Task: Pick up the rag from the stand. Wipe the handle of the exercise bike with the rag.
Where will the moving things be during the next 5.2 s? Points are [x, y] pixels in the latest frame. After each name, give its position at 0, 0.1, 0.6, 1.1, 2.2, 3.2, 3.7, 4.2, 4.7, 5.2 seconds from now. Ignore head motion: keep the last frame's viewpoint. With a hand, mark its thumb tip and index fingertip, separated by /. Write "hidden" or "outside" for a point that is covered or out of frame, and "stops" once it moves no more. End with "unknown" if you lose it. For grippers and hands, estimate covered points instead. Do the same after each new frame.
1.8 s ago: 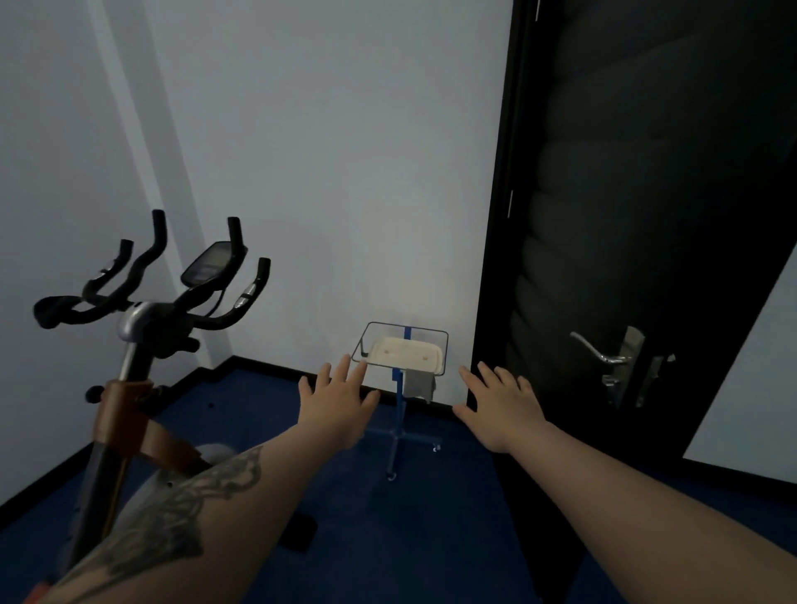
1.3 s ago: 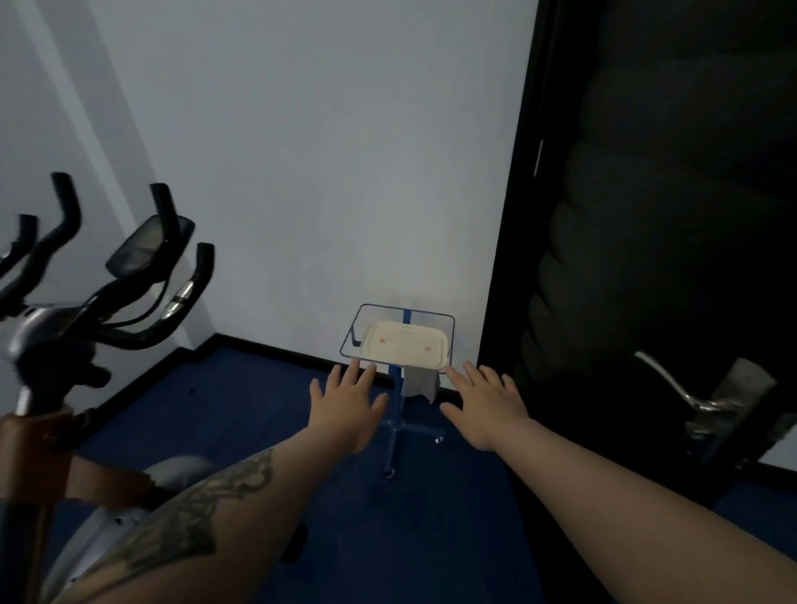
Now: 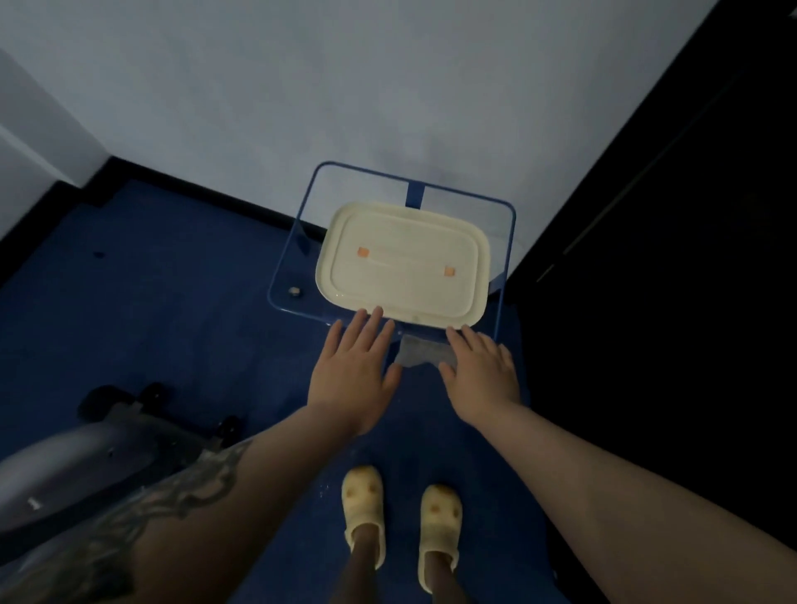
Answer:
gray rag: [425, 351] [425, 351] [420, 353] [406, 349] outside hidden hidden hidden hidden hidden
left hand: [401, 355]/[391, 309] [398, 352]/[389, 310] [402, 360]/[393, 323] [374, 348]/[360, 306] outside unknown
right hand: [443, 354]/[452, 321] [439, 354]/[447, 322] [441, 349]/[439, 357] [431, 345]/[430, 352] outside unknown

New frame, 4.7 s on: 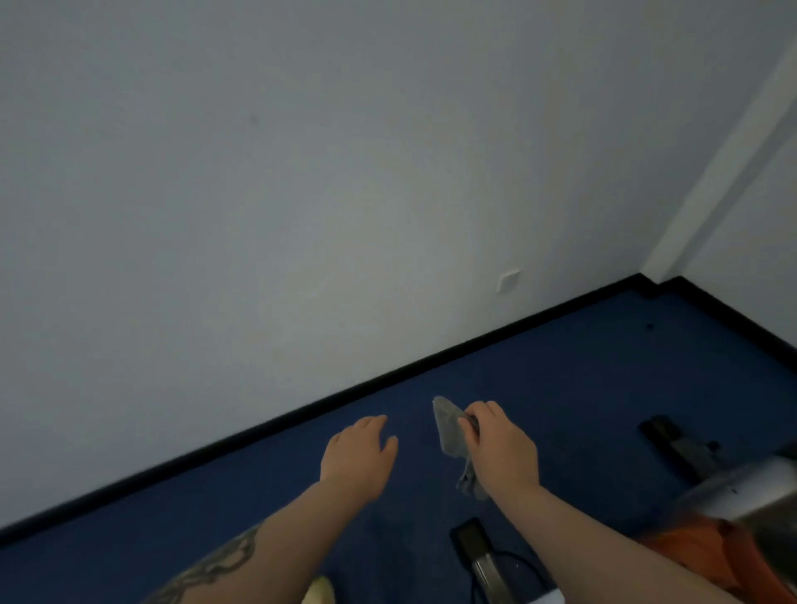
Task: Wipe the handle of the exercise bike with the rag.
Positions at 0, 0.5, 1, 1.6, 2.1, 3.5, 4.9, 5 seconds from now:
gray rag: [451, 431] [498, 334] [641, 311] [781, 266] outside outside outside outside
left hand: [395, 434]/[383, 409] [449, 325]/[452, 315] [602, 289]/[606, 280] [755, 241]/[768, 238] outside outside stops
right hand: [464, 417]/[471, 428] [519, 324]/[519, 335] [668, 302]/[664, 316] outside outside outside outside outside

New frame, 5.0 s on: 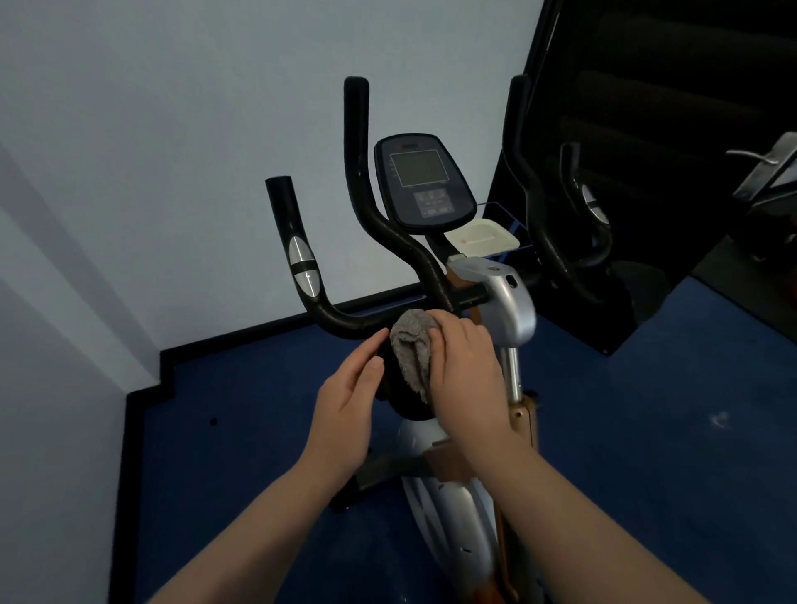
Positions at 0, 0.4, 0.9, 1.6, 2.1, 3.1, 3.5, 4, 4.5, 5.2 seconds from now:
gray rag: [413, 346] [427, 350] [438, 356] [398, 326] [402, 372] [472, 366] [474, 397] [407, 340] [411, 368] [381, 127]
left hand: [378, 360]/[388, 329] [378, 360]/[388, 328] [377, 357]/[387, 326] [354, 358]/[387, 339] [371, 362]/[397, 345] [386, 348]/[404, 326] [387, 347]/[403, 323] [382, 357]/[399, 325] [391, 322]/[412, 332] [344, 117]/[356, 92]
right hand: [436, 331]/[428, 314] [454, 344]/[448, 325] [467, 364]/[469, 337] [391, 353]/[394, 320] [415, 401]/[407, 365] [483, 366]/[466, 356] [483, 391]/[485, 383] [402, 370]/[414, 342] [419, 373]/[411, 354] [393, 122]/[387, 114]

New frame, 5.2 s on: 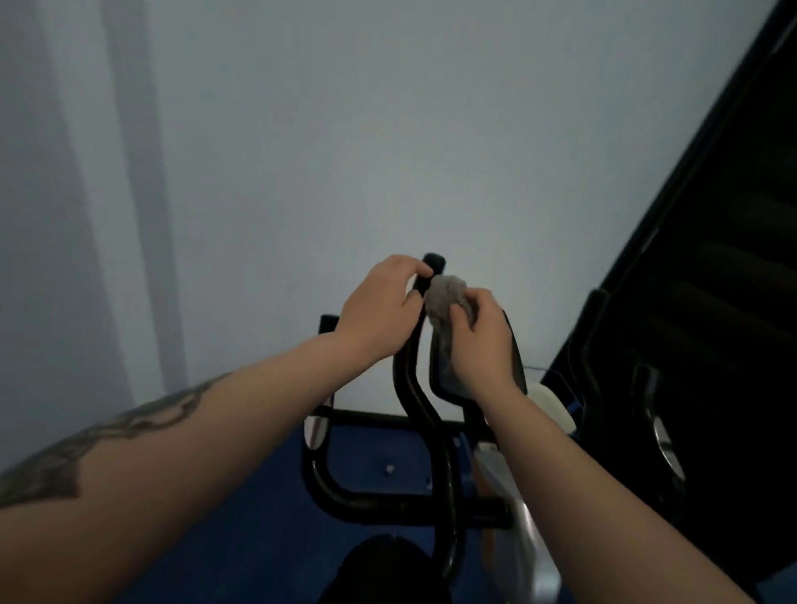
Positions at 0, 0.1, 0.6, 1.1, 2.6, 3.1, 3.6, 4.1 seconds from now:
gray rag: [445, 304] [443, 285] [435, 292] [422, 344] [418, 347] [419, 383] [439, 427] [452, 474]
left hand: [411, 289]/[430, 271] [406, 265]/[427, 245] [416, 279]/[433, 252] [410, 312]/[418, 273] [400, 347]/[408, 324] [405, 376]/[416, 357] [418, 403]/[436, 400] [424, 433]/[444, 416]
right hand: [456, 304]/[454, 294] [454, 277]/[454, 269] [430, 298]/[432, 287] [413, 344]/[410, 339] [422, 332]/[411, 338] [424, 369]/[410, 377] [443, 417]/[433, 397] [455, 473]/[461, 443]

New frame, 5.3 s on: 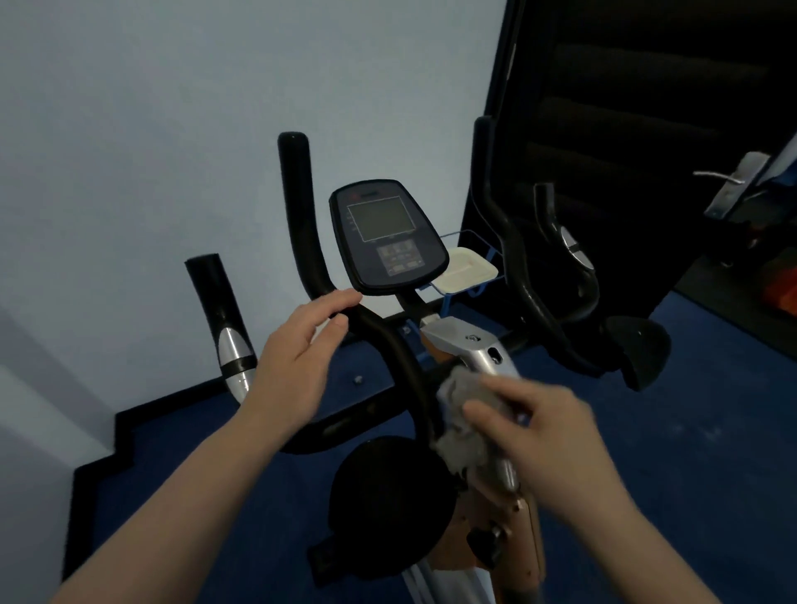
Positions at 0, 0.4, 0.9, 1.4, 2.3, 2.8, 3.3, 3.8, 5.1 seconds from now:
gray rag: [464, 413] [342, 253] [343, 286] [398, 338] [452, 400] [249, 183] [283, 272] [343, 351] [446, 340]
left hand: [340, 316]/[363, 291] [336, 303]/[323, 265] [342, 316]/[324, 271] [369, 340]/[370, 291] [368, 336]/[385, 306] [334, 316]/[314, 273] [385, 353]/[355, 299] [402, 418]/[380, 357] [425, 410]/[396, 341]
right hand: [465, 407]/[457, 379] [344, 234]/[332, 230] [343, 276]/[330, 274] [402, 330]/[395, 314] [459, 379]/[450, 374] [273, 199]/[247, 172] [277, 255]/[280, 250] [345, 350]/[337, 351] [446, 355]/[452, 336]

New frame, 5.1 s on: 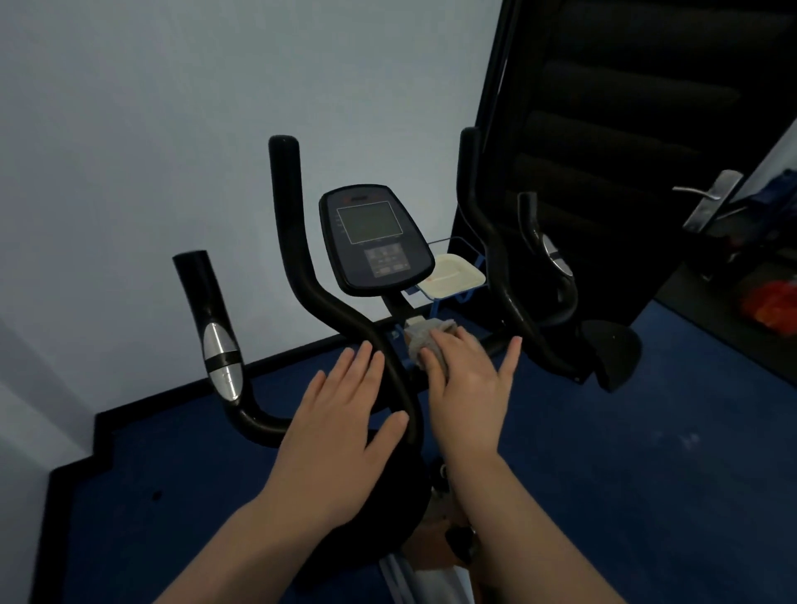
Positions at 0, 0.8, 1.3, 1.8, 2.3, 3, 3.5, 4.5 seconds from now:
gray rag: [427, 339] [421, 364] [403, 348] [408, 360] [339, 394] [284, 424] [231, 408] [209, 311]
left hand: [403, 404]/[377, 337] [400, 406]/[379, 339] [401, 409]/[380, 337] [354, 439]/[353, 392] [298, 425]/[264, 366] [224, 372]/[231, 315] [178, 363]/[209, 307] [149, 298]/[173, 246]
right hand: [427, 353]/[433, 335] [435, 392]/[424, 361] [411, 354]/[399, 343] [400, 351]/[393, 332] [362, 399]/[340, 397] [254, 428]/[258, 398] [212, 380]/[245, 389] [200, 307]/[229, 303]

